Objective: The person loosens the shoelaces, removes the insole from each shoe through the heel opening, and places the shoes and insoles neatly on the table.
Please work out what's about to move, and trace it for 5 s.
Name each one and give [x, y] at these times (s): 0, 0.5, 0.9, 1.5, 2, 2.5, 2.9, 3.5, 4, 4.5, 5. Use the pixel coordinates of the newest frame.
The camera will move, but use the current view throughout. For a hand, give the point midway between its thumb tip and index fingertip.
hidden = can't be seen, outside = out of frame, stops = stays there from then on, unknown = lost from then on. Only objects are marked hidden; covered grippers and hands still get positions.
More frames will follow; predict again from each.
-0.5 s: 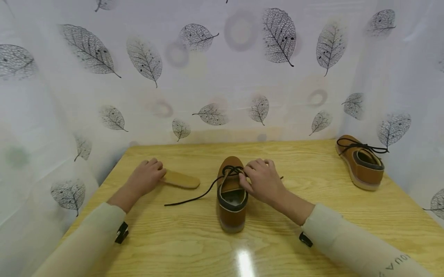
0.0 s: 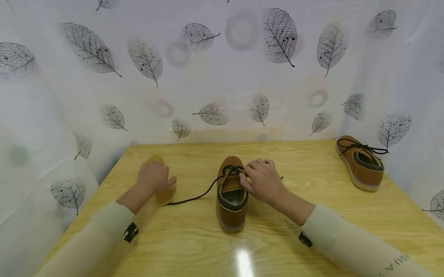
tan insole with white underside: [160, 179] [155, 176] [146, 174] [134, 170] [130, 169] [128, 169] [128, 169] [136, 167] [141, 165] stops
brown shoe with black laces: [232, 195] [233, 194] [233, 195] [234, 189] [253, 175] [283, 165] [302, 158] stops
brown shoe with black laces: [361, 163] [361, 163] [361, 163] [361, 163] [361, 163] [361, 163] [361, 163] [360, 157] [359, 160] [354, 157] [341, 138]
left hand: [167, 181] [162, 190] [152, 187] [136, 183] [132, 182] [129, 183] [131, 186] [130, 181] [135, 174] [140, 166] [142, 174]
right hand: [244, 176] [243, 175] [233, 194] [235, 203] [263, 184] [292, 172] [312, 163] [351, 160] [358, 164] [358, 154] [349, 138]

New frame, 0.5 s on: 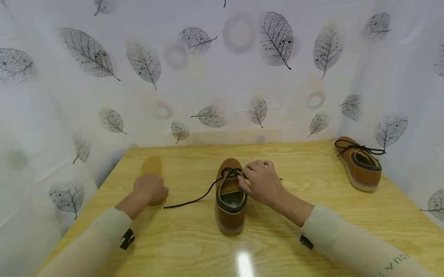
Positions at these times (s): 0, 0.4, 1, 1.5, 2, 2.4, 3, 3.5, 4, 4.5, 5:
tan insole with white underside: [153, 178] [144, 177] [132, 173] [128, 172] [126, 172] [126, 171] [134, 170] [139, 167] stops
brown shoe with black laces: [231, 196] [231, 197] [231, 191] [251, 177] [280, 166] [299, 159] stops
brown shoe with black laces: [359, 164] [359, 164] [359, 164] [359, 164] [359, 164] [359, 164] [357, 158] [356, 160] [352, 158] [337, 139] [310, 132]
left hand: [161, 193] [151, 189] [134, 186] [131, 185] [128, 186] [130, 189] [128, 184] [134, 177] [139, 169] [140, 177] [139, 182]
right hand: [241, 176] [231, 196] [234, 205] [261, 185] [290, 173] [309, 164] [348, 161] [356, 164] [355, 155] [346, 139] [323, 132]

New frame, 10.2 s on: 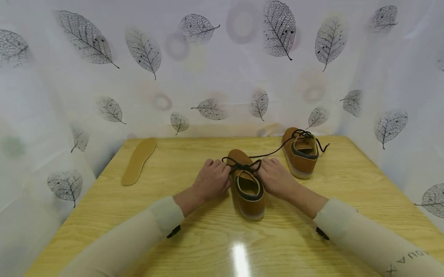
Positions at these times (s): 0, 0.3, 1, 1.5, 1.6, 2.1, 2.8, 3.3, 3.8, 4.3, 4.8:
left hand: [226, 175] [226, 175] [226, 174] [224, 173] [223, 173] [223, 172] [212, 173] [210, 175] stops
right hand: [253, 172] [258, 170] [265, 170] [267, 172] [267, 172] [270, 171] [273, 171] [273, 171] [276, 170] stops

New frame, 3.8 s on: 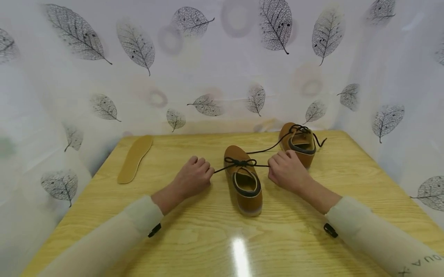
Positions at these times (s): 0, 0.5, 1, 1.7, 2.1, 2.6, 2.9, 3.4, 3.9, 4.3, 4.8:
left hand: [206, 173] [206, 172] [206, 173] [223, 168] [227, 167] [226, 168] [226, 167] [222, 168] unknown
right hand: [273, 167] [276, 168] [273, 169] [254, 168] [250, 168] [253, 164] [253, 164] [255, 164] [255, 164] [257, 164] [259, 164]

